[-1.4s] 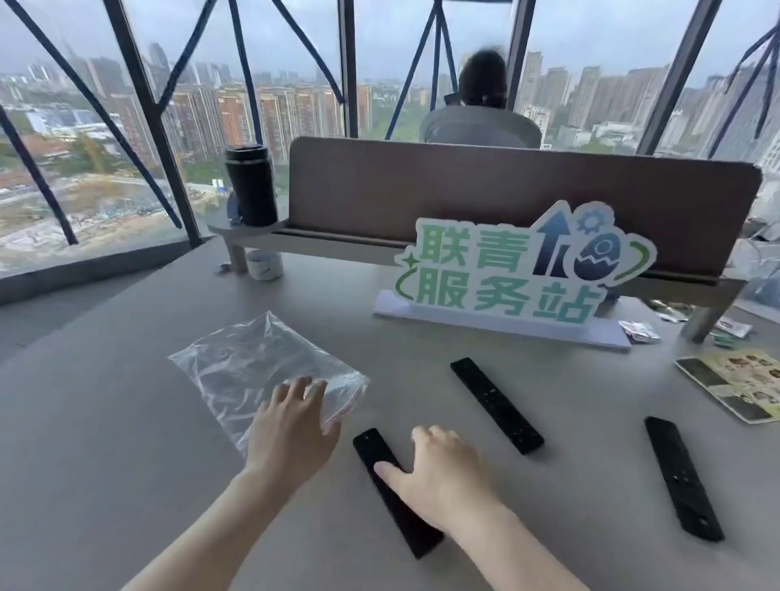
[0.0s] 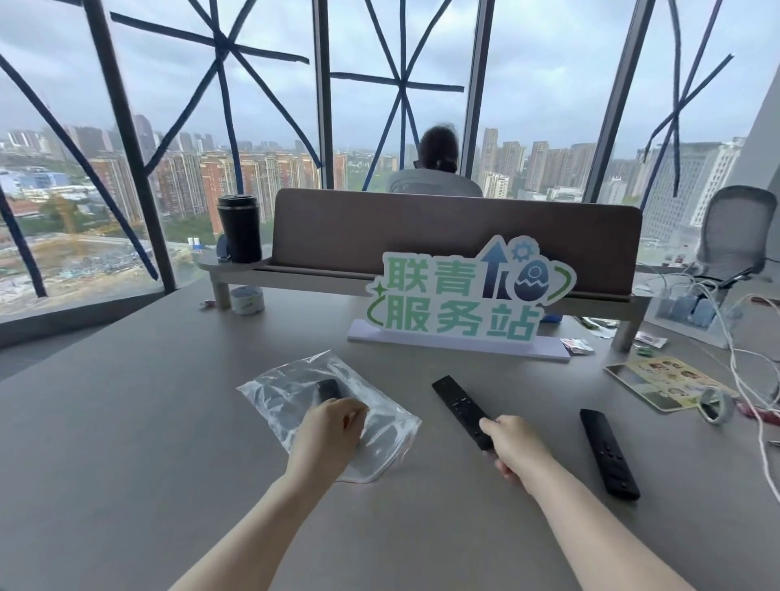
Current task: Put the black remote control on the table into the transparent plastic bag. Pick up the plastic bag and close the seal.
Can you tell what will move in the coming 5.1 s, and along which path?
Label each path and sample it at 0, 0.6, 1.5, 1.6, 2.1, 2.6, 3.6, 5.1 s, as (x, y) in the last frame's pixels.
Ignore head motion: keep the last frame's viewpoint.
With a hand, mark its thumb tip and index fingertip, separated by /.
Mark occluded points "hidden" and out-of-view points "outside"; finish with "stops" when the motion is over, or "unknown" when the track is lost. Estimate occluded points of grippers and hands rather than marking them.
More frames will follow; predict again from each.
transparent zip plastic bag: (329, 412) (363, 420) (358, 428) (351, 429) (353, 433) (424, 370) (528, 431) (504, 434)
black remote control: (333, 402) (333, 402) (334, 428) (334, 431) (335, 444) (379, 424) (486, 503) (444, 488)
black remote control: (464, 412) (411, 472) (411, 472) (411, 472) (353, 442) (411, 482) outside outside
black remote control: (608, 452) (608, 452) (427, 464) (391, 423) (374, 417) (442, 426) (531, 491) (495, 509)
left hand: (362, 410)/(365, 423) (430, 398)/(435, 398) (404, 422)/(412, 427) (394, 418)/(399, 420) (348, 489)/(367, 453) (360, 276)/(357, 272) (474, 313)/(477, 320) (466, 290)/(465, 302)
right hand: (483, 424)/(490, 442) (477, 449)/(462, 451) (439, 470)/(452, 494) (421, 454)/(419, 468) (448, 437)/(430, 426) (507, 279)/(491, 275) (499, 310)/(499, 310) (477, 283)/(481, 299)

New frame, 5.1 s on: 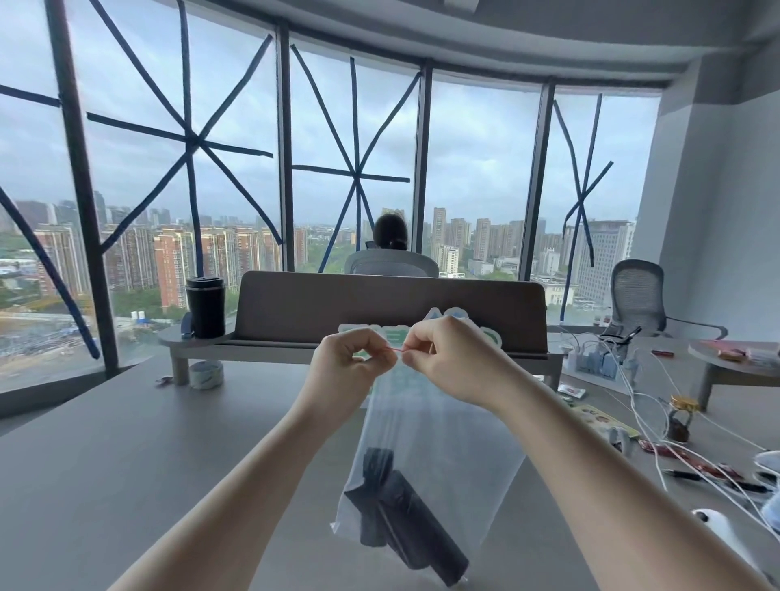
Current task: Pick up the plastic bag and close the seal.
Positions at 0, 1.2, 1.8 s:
transparent zip plastic bag: (427, 463) (359, 453) (261, 394)
black remote control: (375, 497) (311, 498) (232, 428)
black remote control: (390, 524) (327, 526) (245, 442)
black remote control: (423, 526) (359, 524) (270, 435)
left hand: (394, 354)/(392, 363) (293, 348)/(295, 352) (202, 331)/(206, 327)
right hand: (401, 349)/(405, 360) (439, 363)/(453, 379) (307, 313)/(312, 325)

